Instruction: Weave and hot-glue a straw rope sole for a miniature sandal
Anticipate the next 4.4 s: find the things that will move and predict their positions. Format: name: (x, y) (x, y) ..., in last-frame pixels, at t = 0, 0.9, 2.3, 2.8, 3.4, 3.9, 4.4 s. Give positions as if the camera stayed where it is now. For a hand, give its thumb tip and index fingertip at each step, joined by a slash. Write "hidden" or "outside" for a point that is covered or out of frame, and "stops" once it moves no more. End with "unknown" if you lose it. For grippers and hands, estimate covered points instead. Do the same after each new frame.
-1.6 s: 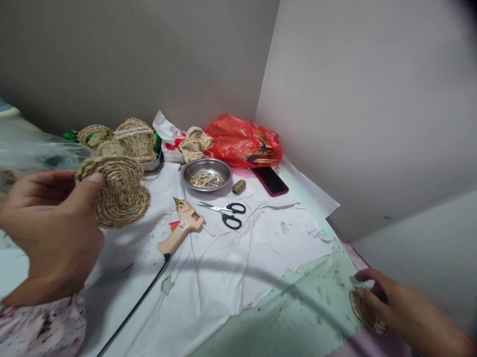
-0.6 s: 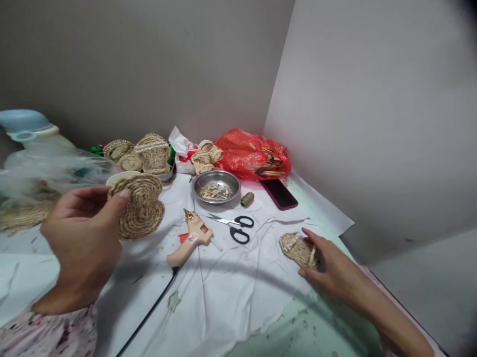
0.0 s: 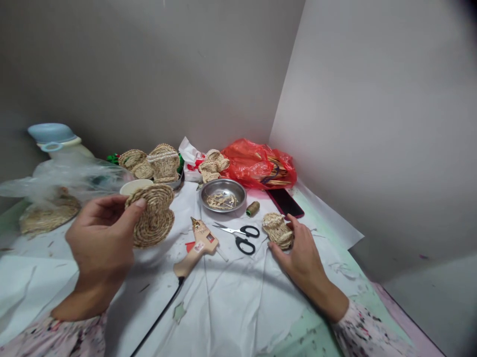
miniature straw sandal with straps: (278, 230) (275, 234) (275, 247) (277, 244) stops
right hand: (273, 242)/(286, 215) (273, 245)/(282, 238) (276, 248)/(279, 243) (279, 244)/(279, 239) stops

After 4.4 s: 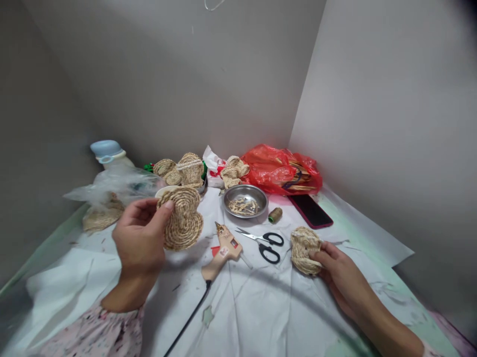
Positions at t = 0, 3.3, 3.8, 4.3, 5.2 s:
coiled straw rope sole: (181, 217) (184, 220) (186, 220) (194, 233) (214, 262)
miniature straw sandal with straps: (306, 251) (305, 250) (321, 260) (323, 265) (323, 265)
right hand: (307, 252)/(307, 246) (311, 252)/(309, 247) (329, 247)/(328, 242) (275, 286)/(272, 290) (259, 238)/(254, 233)

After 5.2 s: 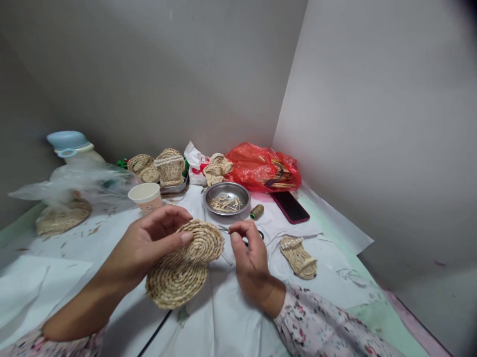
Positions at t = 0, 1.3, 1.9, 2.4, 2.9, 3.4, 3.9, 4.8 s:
coiled straw rope sole: (186, 262) (188, 264) (194, 253) (198, 254) (201, 253) (202, 253) stops
left hand: (194, 234)/(187, 221) (198, 233)/(190, 220) (193, 224)/(182, 214) (194, 228)/(185, 219) (195, 228)/(188, 220) (188, 224)/(185, 221) stops
right hand: (236, 235)/(231, 231) (225, 244)/(225, 233) (212, 254)/(214, 257) (214, 253)/(219, 263) (216, 249)/(222, 262) (218, 248)/(220, 258) stops

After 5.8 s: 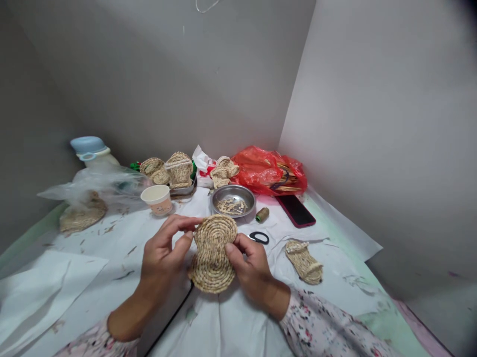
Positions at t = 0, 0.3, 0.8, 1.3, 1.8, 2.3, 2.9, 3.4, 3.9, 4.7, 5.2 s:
left hand: (194, 230)/(201, 225) (191, 231)/(201, 224) (191, 234)/(201, 225) (193, 235)/(201, 225) (194, 235)/(201, 227) (192, 236)/(200, 225) (193, 234)/(195, 223) (196, 234)/(199, 224) (200, 233)/(203, 225) (186, 227)/(182, 231) (184, 233)/(192, 232)

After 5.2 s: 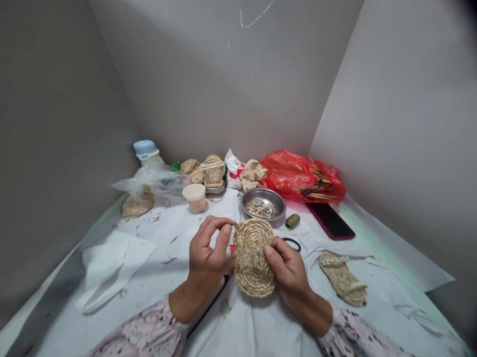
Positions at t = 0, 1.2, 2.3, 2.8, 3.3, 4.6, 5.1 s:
coiled straw rope sole: (254, 258) (252, 273) (207, 209) (209, 213) (216, 213) (225, 218) (226, 218)
beige hot glue gun: (230, 264) (230, 264) (244, 247) (257, 230) (262, 222) (267, 239) (269, 239)
left hand: (228, 227)/(233, 227) (216, 218)/(224, 235) (207, 205)/(203, 204) (212, 208)/(208, 208) (220, 214)/(217, 210) (225, 219)/(226, 216) (225, 219)/(226, 215)
right hand: (266, 248)/(265, 259) (264, 263)/(265, 274) (232, 269)/(230, 273) (246, 260)/(244, 254) (253, 251)/(266, 236) (252, 254)/(249, 254) (254, 253)/(251, 252)

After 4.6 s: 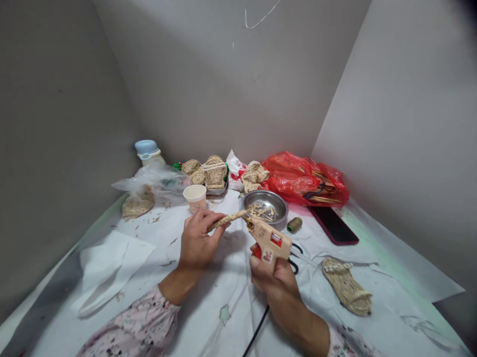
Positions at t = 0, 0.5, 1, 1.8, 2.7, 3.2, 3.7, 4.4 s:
left hand: (227, 222)/(227, 218) (227, 222)/(227, 217) (227, 222)/(227, 218) (226, 222)/(227, 218) (226, 222)/(227, 218) (219, 223)/(225, 218) stops

